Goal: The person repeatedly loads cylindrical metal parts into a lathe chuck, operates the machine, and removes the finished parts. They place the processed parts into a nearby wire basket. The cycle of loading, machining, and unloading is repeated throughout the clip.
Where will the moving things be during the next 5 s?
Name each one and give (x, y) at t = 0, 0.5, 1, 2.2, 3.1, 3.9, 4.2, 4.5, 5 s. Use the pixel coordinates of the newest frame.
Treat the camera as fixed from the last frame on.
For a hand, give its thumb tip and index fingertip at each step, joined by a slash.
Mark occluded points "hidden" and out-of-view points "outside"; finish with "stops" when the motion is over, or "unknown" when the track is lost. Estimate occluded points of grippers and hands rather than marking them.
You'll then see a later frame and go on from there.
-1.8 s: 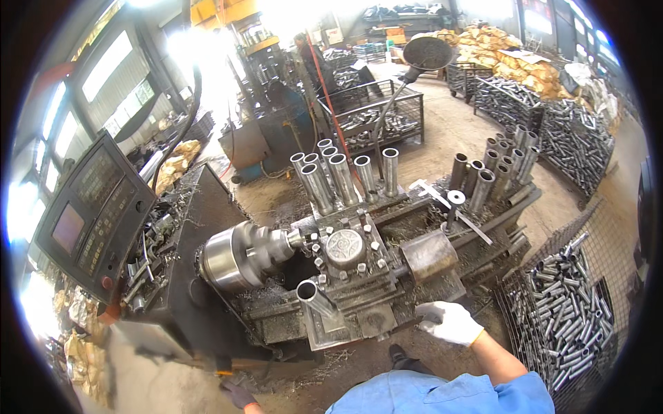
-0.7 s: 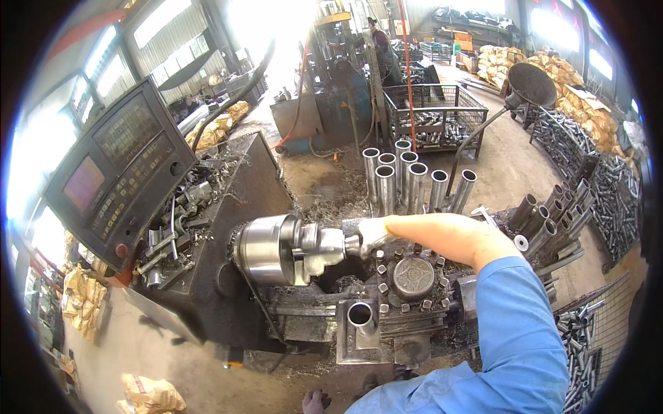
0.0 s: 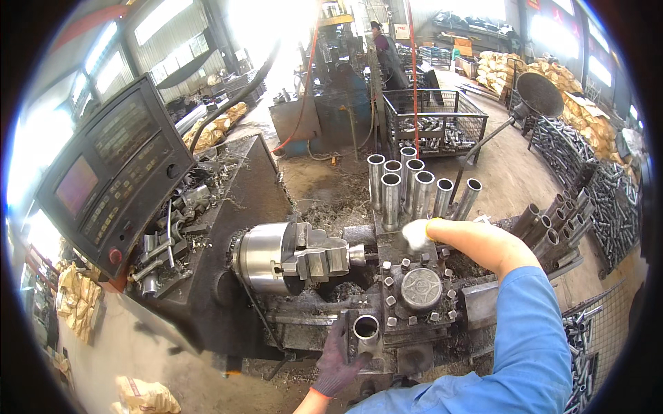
flared steel tube: (356, 255) (352, 254) (353, 252) (370, 247) (359, 361) (420, 356) stops
flared steel tube: (367, 332) (367, 332) (367, 332) (367, 332) (367, 332) (328, 332) (300, 350) (321, 338) (360, 237)
steel half sleeve: hidden hidden hidden (367, 253) (345, 371) (319, 342) (293, 354) (317, 344) (365, 243)
steel half sleeve: hidden hidden hidden (366, 243) (366, 350) (347, 362) (351, 345) (329, 339) (363, 232)
left hand: (369, 348)/(348, 322) (370, 341)/(356, 312) (294, 262)/(284, 223) (386, 337)/(372, 319) (327, 353)/(340, 347) (311, 318)/(310, 306) (269, 326)/(309, 329) (288, 334)/(315, 322) (323, 329)/(326, 320)
right hand: (410, 247)/(405, 241) (357, 272)/(359, 261) (356, 274)/(361, 265) (392, 260)/(396, 244) (365, 390)/(372, 375) (362, 385)/(366, 372) (353, 360)/(362, 350) (320, 369)/(338, 347) (390, 238)/(378, 215)

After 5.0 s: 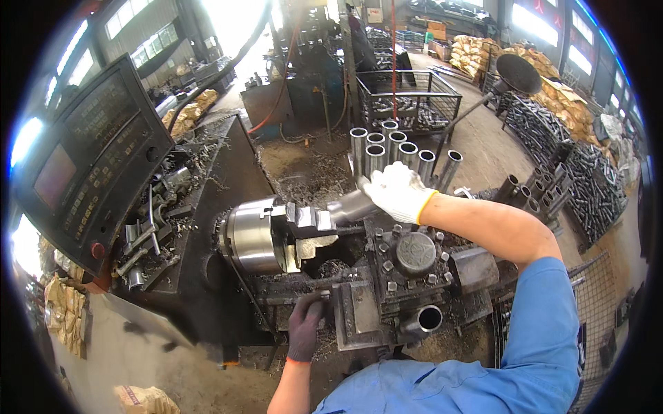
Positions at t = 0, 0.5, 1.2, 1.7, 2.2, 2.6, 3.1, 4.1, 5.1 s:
flared steel tube: (422, 323) (422, 323) (422, 323) (422, 323) (422, 323) (402, 337) outside hidden hidden
flared steel tube: (350, 207) (346, 228) (347, 224) (347, 224) (347, 224) (347, 224) hidden hidden hidden
left hand: (318, 306)/(320, 296) (227, 368)/(238, 370) (219, 365)/(228, 364) (133, 230)/(109, 212) (323, 367)/(313, 358) outside outside unknown
right hand: (379, 207)/(366, 184) (360, 245)/(355, 224) (366, 225)/(356, 196) (469, 304)/(471, 288) (450, 327)/(450, 312) (391, 331)/(393, 317) outside unknown

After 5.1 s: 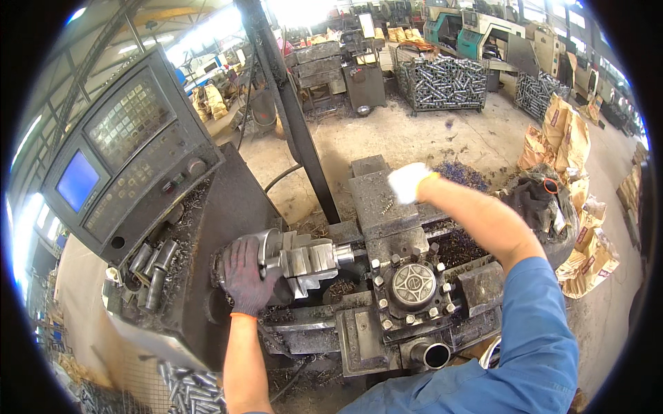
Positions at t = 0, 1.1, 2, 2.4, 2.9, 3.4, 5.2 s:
flared steel tube: (427, 355) (427, 355) (427, 355) (429, 350) (307, 375) (287, 316) (344, 256)
flared steel tube: (344, 254) (332, 247) (493, 380) hidden hidden hidden hidden
steel half sleeve: hidden (371, 246) (329, 372) (329, 380) (304, 374) (295, 329) hidden
steel half sleeve: hidden (378, 220) (361, 333) (361, 333) (361, 317) (299, 320) hidden
left hand: (280, 270)/(251, 241) (304, 255)/(262, 225) (313, 351)/(332, 350) (314, 364)/(330, 353) (286, 353)/(315, 351) (301, 329)/(286, 306) (203, 260)/(173, 239)
right hand: (396, 202)/(405, 193) (389, 267)/(391, 220) (491, 402)/(496, 396) (412, 364)/(424, 340) (360, 330)/(367, 324) (304, 350)/(314, 306) (401, 361)/(393, 344)

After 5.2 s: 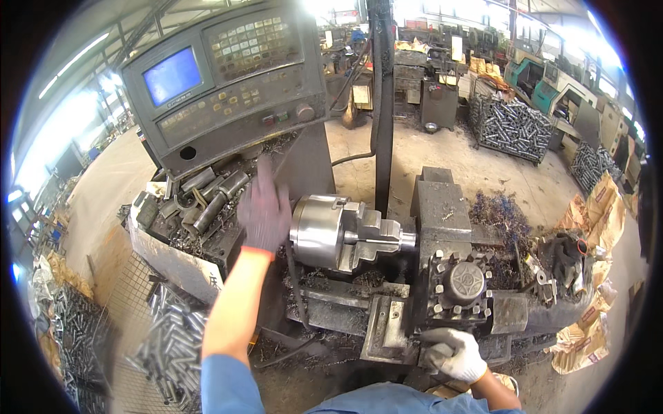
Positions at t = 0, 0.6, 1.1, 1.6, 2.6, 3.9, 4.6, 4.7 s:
left hand: (277, 200)/(259, 168) (288, 411)/(284, 408) unknown
right hand: (429, 351)/(427, 334) (351, 389)/(342, 382) outside outside (187, 345)/(185, 337) outside unknown

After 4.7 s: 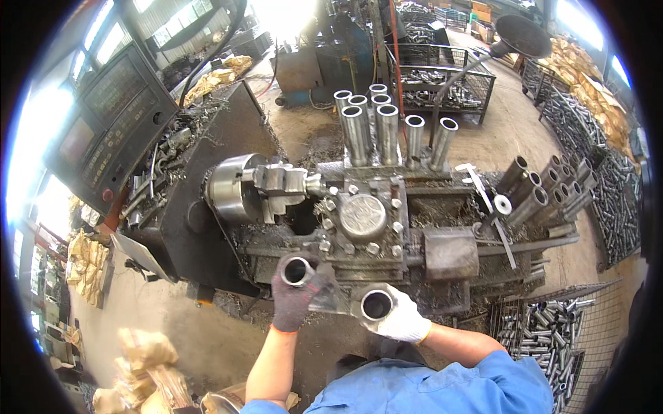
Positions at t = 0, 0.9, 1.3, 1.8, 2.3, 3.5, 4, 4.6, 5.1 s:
flared steel tube: (314, 184) (314, 184) (314, 184) (322, 184) (336, 162) (440, 280) (422, 242) stops
flared steel tube: (296, 273) (310, 272) (310, 272) (310, 272) (310, 272) (310, 272) (266, 275) (242, 236) (337, 185)
steel half sleeve: hidden hidden hidden hidden (353, 168) (302, 290) (264, 287) (246, 244) (340, 192)
steel half sleeve: hidden hidden hidden hidden (361, 161) hidden (300, 261) (255, 235) (338, 182)
left hand: (326, 278)/(309, 258) (254, 187)/(253, 159) (262, 182)/(257, 154) (260, 187)/(242, 159) (260, 184)/(242, 158) (318, 296)/(297, 259) (245, 260)/(265, 251) (212, 237)/(242, 216) (226, 300)/(234, 295)
right hand: (360, 321)/(364, 292) (326, 182)/(336, 175) (330, 168)/(343, 156) (339, 202)/(343, 203) (375, 172)/(374, 151) (429, 294)/(436, 268) (321, 342)/(324, 323) (248, 271)/(275, 246) (361, 191)/(352, 176)

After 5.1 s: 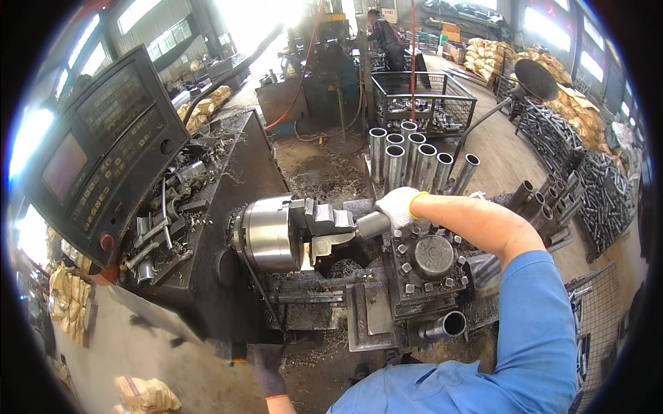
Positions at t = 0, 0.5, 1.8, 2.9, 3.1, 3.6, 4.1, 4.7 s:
flared steel tube: (487, 271) (487, 271) (487, 271) outside outside hidden hidden hidden
left hand: (255, 352)/(262, 346) (224, 368)/(240, 368) (147, 218)/(124, 199) outside outside unknown
right hand: (397, 228)/(384, 213) (380, 245)/(377, 227) (515, 314)/(522, 296) outside outside unknown

